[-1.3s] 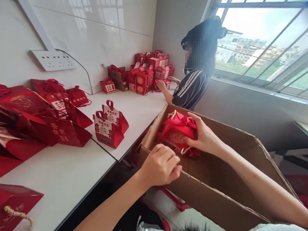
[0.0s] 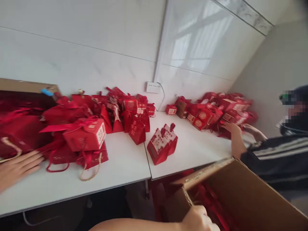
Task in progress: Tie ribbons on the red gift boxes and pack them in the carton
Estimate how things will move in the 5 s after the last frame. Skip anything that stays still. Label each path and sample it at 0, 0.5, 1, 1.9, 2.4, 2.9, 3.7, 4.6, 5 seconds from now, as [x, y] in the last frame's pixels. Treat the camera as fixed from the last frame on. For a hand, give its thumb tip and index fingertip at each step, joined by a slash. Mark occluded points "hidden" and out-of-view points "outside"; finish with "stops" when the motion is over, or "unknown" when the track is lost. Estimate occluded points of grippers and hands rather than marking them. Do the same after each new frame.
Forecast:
red gift box with white label and ribbon bow: [87, 135] [87, 135] [91, 139] [141, 158] [144, 165] [143, 167] [185, 166] [261, 223] [227, 201]
left hand: outside [80, 171]/[80, 170] [19, 181]/[37, 178] [141, 162]/[141, 145] [143, 155]/[137, 155] [140, 155]/[132, 164] [156, 220]/[152, 230] outside outside/[200, 212]

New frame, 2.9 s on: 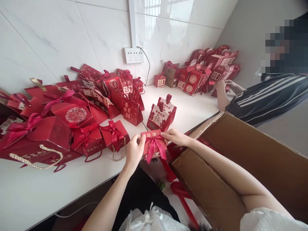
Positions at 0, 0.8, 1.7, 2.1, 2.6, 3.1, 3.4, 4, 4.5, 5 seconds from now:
red gift box with white label and ribbon bow: [154, 144] [195, 131] [246, 151] [220, 144] hidden hidden hidden hidden hidden hidden
small red gift box with cream rope handle: [115, 136] [115, 136] [115, 136] [115, 136] [115, 136] [115, 136] [116, 138] [171, 129] [217, 149] [224, 157]
left hand: [145, 135]/[140, 144] [181, 180]/[180, 188] [244, 201]/[255, 208] [211, 172]/[205, 159] [214, 177]/[204, 160] [194, 179]/[198, 168] [176, 183]/[177, 174] [184, 184]/[188, 174] [170, 137]/[172, 139] [223, 151]/[227, 139]
right hand: [159, 132]/[168, 144] [205, 124]/[188, 134] [257, 153]/[244, 152] [225, 148]/[212, 148] unknown

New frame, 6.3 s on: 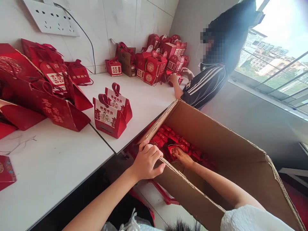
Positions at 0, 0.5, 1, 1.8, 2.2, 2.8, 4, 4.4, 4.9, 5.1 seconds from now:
small red gift box with cream rope handle: [175, 152] [172, 153] [169, 154] hidden hidden hidden hidden hidden hidden hidden
small red gift box with red cord handle: [6, 172] [6, 172] [6, 172] [6, 172] [6, 172] [32, 175] [187, 124] [181, 157] hidden hidden

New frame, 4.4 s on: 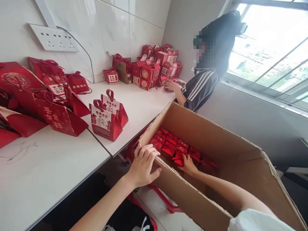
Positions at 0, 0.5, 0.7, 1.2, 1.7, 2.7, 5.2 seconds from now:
red gift box with large bow and rope handle: outside outside outside hidden [7, 189] [187, 170] hidden
left hand: [159, 165]/[159, 154] [133, 172]/[134, 164] unknown

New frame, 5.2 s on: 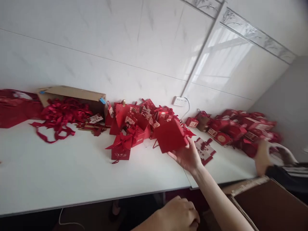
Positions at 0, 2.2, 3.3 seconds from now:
small red gift box with bow and gold lettering: [121, 147] [121, 147] [156, 159]
left hand: [198, 229]/[197, 224] outside outside
right hand: [184, 135]/[170, 136] [134, 157]/[132, 142] [161, 151]/[154, 148]

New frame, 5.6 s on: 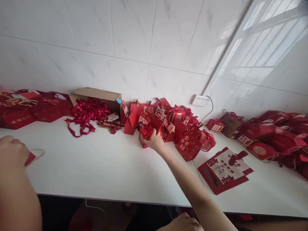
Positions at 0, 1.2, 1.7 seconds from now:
low red gift box with satin ribbon: [148, 136] [159, 183] [160, 180]
left hand: [206, 230]/[206, 223] [153, 177]/[152, 169] [158, 175]/[158, 175]
right hand: [143, 140]/[155, 129] [166, 172]/[167, 173] [168, 174]/[167, 176]

